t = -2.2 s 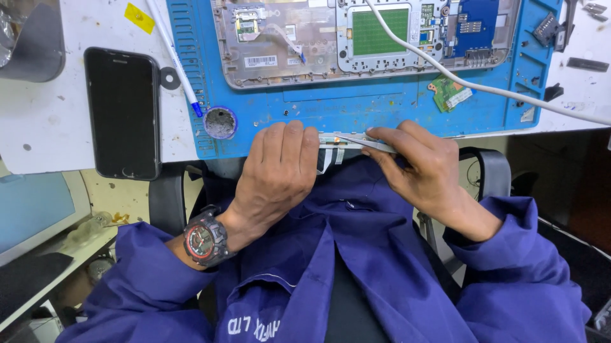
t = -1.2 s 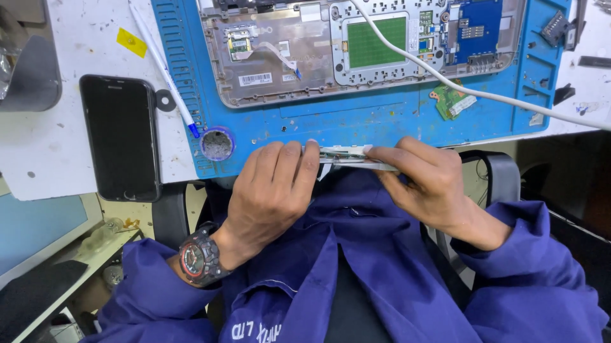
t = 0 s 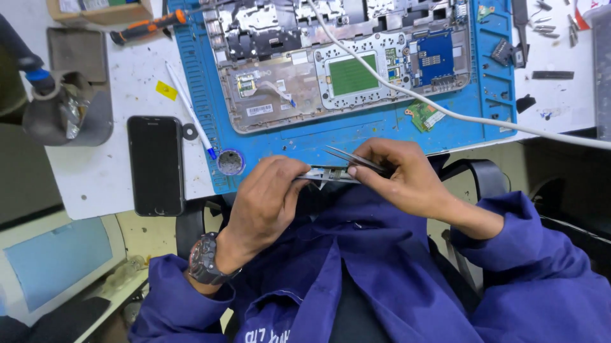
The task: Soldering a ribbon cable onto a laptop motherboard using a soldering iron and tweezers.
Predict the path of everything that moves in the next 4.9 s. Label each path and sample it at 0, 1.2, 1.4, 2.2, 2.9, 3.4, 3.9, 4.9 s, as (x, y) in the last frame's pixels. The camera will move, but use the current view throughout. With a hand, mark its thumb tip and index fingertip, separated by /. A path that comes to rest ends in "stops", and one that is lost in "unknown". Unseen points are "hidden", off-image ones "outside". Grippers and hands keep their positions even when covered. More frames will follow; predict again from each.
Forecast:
metal tweezers: (361, 161) (405, 122) (435, 100) (420, 123) (399, 143) (389, 146) (418, 140) (476, 128)
narrow circuit board with white ribbon cables: (329, 171) (374, 126) (405, 100) (382, 122) (369, 157) (347, 185) (311, 179) (308, 156)
silver metal bracket: (325, 175) (344, 200) (337, 190) (331, 150) (343, 135) (328, 149) (322, 153) (441, 100)
left hand: (307, 174)/(310, 166) (309, 182)/(321, 185) (306, 180)/(315, 182) (324, 175)/(312, 166) (328, 201)/(348, 161) (331, 201)/(340, 192) (294, 172)/(304, 173) (300, 158)/(294, 127)
right hand: (354, 167)/(350, 170) (394, 129)/(390, 128) (424, 107)/(420, 105) (408, 128)/(396, 114) (389, 154)/(379, 152) (382, 154)/(365, 152) (355, 148)/(338, 139) (482, 114)/(465, 110)

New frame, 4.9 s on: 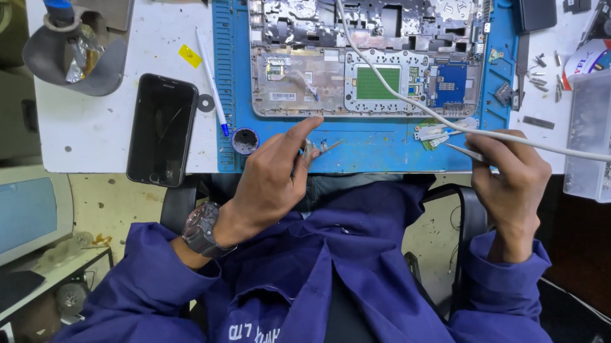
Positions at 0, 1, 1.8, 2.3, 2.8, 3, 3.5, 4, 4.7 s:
metal tweezers: (475, 155) (351, 142) (346, 141) (348, 143) (349, 143) (352, 144) (351, 144) (373, 158) (346, 182)
left hand: (314, 152)/(319, 120) (320, 182)/(311, 160) (315, 176)/(304, 158) (317, 177)/(304, 156) (316, 168)/(307, 152) (315, 169)/(309, 151) (315, 171)/(311, 152) (313, 178)/(315, 153) (317, 180)/(319, 154)
right hand: (482, 144)/(469, 137) (365, 137)/(356, 134) (366, 128)/(350, 136) (370, 130)/(355, 141) (366, 134)/(354, 139) (373, 132)/(357, 137) (367, 147)/(358, 142) (386, 158)/(378, 153) (352, 188)/(352, 177)

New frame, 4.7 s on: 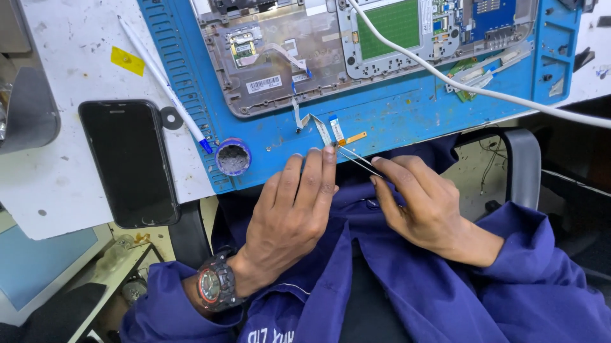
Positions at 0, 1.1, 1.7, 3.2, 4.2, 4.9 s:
metal tweezers: (370, 169) (409, 132) (396, 149) (325, 269) (322, 227) (307, 243)
left hand: (336, 182)/(331, 148) (340, 181)/(332, 149) (335, 187)/(327, 157) (316, 254)/(316, 244) (323, 215)/(327, 212) (331, 240)/(335, 212)
right hand: (378, 175)/(377, 162) (433, 157)/(409, 130) (405, 138)/(376, 119) (142, 227)/(150, 216) unknown

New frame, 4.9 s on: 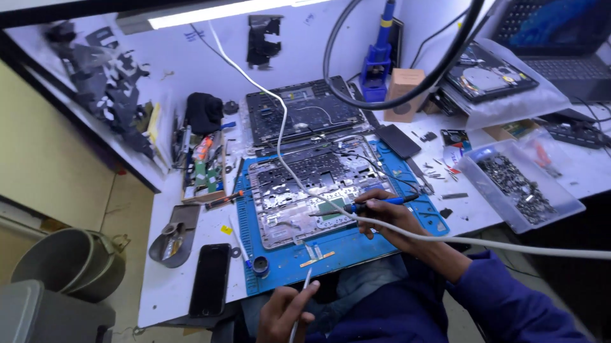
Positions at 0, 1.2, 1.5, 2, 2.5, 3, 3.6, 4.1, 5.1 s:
metal tweezers: (300, 305) (236, 301) (237, 295) (238, 295) (234, 294) (242, 293) (239, 293) (234, 295) (286, 295)
blue soldering iron: (368, 205) (364, 213) (357, 219) (364, 226) (366, 229) (365, 228) (368, 229) (365, 227) (350, 223)
left hand: (315, 305)/(314, 281) (253, 294)/(243, 287) (255, 284)/(246, 280) (255, 284)/(245, 281) (252, 283)/(243, 281) (258, 281)/(249, 278) (256, 280)/(248, 278) (247, 291)/(241, 285) (298, 283)/(300, 274)
right hand: (369, 205)/(358, 201) (370, 223)/(361, 221) (373, 228)/(362, 225) (383, 235)/(369, 232) (385, 235)/(372, 232) (385, 235)/(372, 232) (388, 235)/(375, 233) (385, 234)/(373, 229) (368, 239)/(360, 231)

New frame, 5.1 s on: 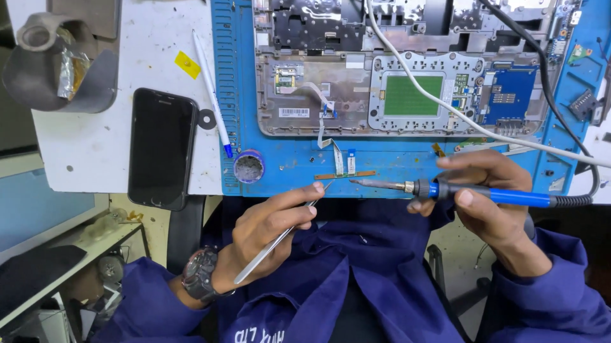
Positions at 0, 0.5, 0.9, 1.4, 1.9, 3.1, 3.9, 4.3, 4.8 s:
blue soldering iron: (463, 192) (454, 197) (449, 201) (438, 202) stops
left hand: (305, 213)/(312, 211) (312, 206)/(317, 211) (313, 204)/(315, 211) (311, 207)/(317, 208) (309, 203)/(315, 206) (309, 204)/(309, 204) (317, 206)/(317, 204) stops
right hand: (456, 196)/(442, 162) (419, 202)/(429, 182) (415, 203)/(433, 185) (409, 205)/(420, 188) (410, 204)/(422, 187) (411, 207)/(424, 191) (414, 206)/(424, 188) (412, 209)/(418, 194) (408, 209)/(414, 192)

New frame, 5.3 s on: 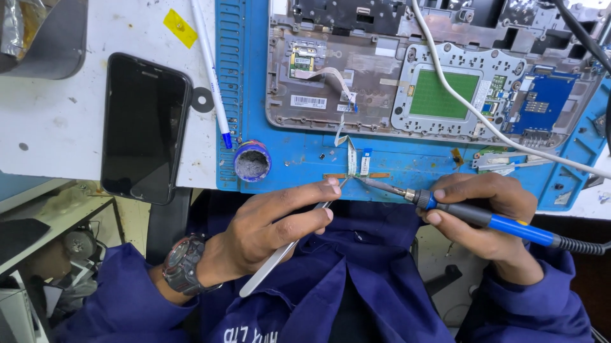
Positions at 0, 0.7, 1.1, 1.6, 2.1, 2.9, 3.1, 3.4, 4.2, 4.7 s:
right hand: (428, 211)/(441, 197) (427, 208)/(429, 192) (433, 206)/(451, 200) (428, 207)/(448, 201) (425, 205)/(458, 218) (426, 213)/(442, 194) (435, 210)/(453, 199) (430, 213)/(446, 198) stops

